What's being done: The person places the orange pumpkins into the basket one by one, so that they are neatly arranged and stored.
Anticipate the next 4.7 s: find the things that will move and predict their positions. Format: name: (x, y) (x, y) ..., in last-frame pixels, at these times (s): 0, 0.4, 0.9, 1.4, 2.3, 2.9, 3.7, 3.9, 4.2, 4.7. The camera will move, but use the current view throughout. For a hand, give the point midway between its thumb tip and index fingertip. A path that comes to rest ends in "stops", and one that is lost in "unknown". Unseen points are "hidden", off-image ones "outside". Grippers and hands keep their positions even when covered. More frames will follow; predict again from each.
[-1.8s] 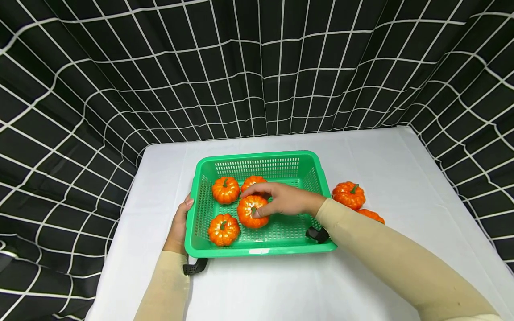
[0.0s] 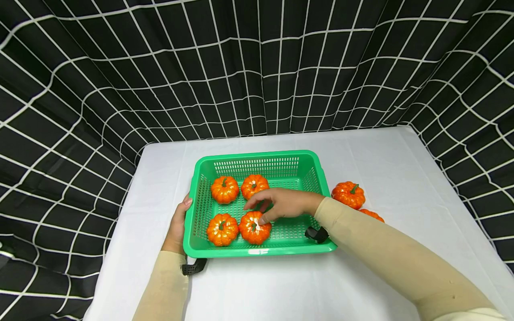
right hand: (257, 218) (256, 214) (257, 206) (261, 198) (267, 177) (271, 171) (290, 161) (294, 159) (300, 155) (314, 152)

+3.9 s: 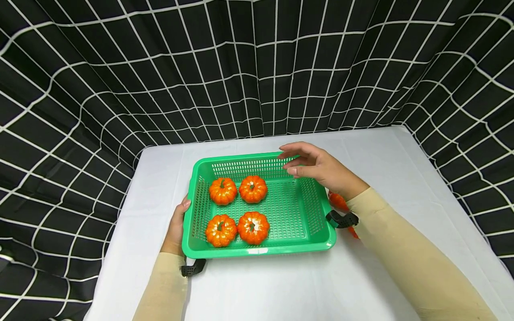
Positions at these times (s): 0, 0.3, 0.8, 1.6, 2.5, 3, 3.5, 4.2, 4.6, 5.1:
small orange pumpkin: (341, 200) (341, 200) (341, 200) (341, 200) (341, 200) (341, 200) (345, 195) (346, 197) (346, 196) (351, 191)
right hand: (290, 159) (296, 155) (310, 152) (333, 152) (355, 162) (355, 174) (351, 186) (349, 189) (350, 188) (356, 183)

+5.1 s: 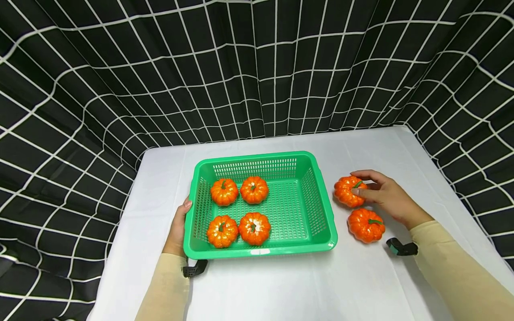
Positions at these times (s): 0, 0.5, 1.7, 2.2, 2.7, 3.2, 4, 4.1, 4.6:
small orange pumpkin: (351, 192) (354, 187) (343, 180) (334, 180) (323, 182) (311, 181) (287, 183) (286, 183) (279, 186)
right hand: (357, 183) (361, 178) (351, 171) (342, 171) (329, 172) (317, 172) (292, 173) (290, 173) (283, 179)

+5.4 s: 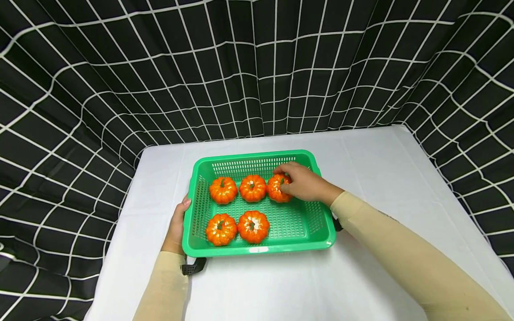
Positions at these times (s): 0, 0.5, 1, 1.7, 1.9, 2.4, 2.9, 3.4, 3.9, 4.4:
right hand: (282, 180) (283, 181) (281, 174) (289, 159) (291, 157) (289, 162) (293, 162) (306, 156) (322, 157) (338, 166)

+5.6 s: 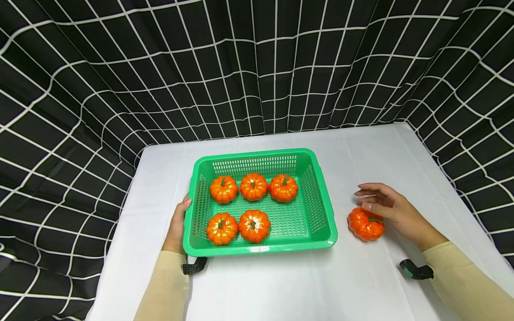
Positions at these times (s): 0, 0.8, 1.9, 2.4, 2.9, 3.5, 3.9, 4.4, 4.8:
small orange pumpkin: (366, 224) (367, 224) (369, 218) (366, 212) (363, 204) (355, 193) (346, 189) (325, 194) (310, 202)
right hand: (367, 195) (369, 213) (371, 206) (368, 200) (366, 192) (358, 180) (349, 177) (327, 181) (309, 190)

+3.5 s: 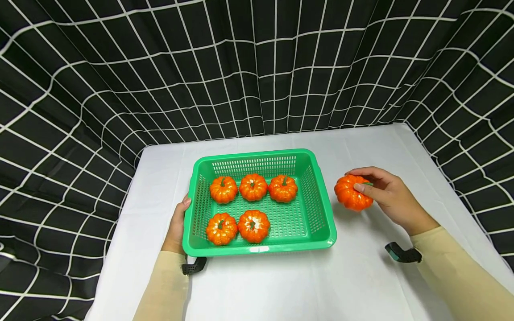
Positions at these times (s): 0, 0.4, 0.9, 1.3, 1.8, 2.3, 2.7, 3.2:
small orange pumpkin: (354, 193) (345, 189) (324, 194) (309, 202) (289, 207) (281, 215) (282, 222) hidden
right hand: (357, 180) (348, 177) (326, 182) (309, 190) (286, 198) (276, 207) (276, 215) unknown

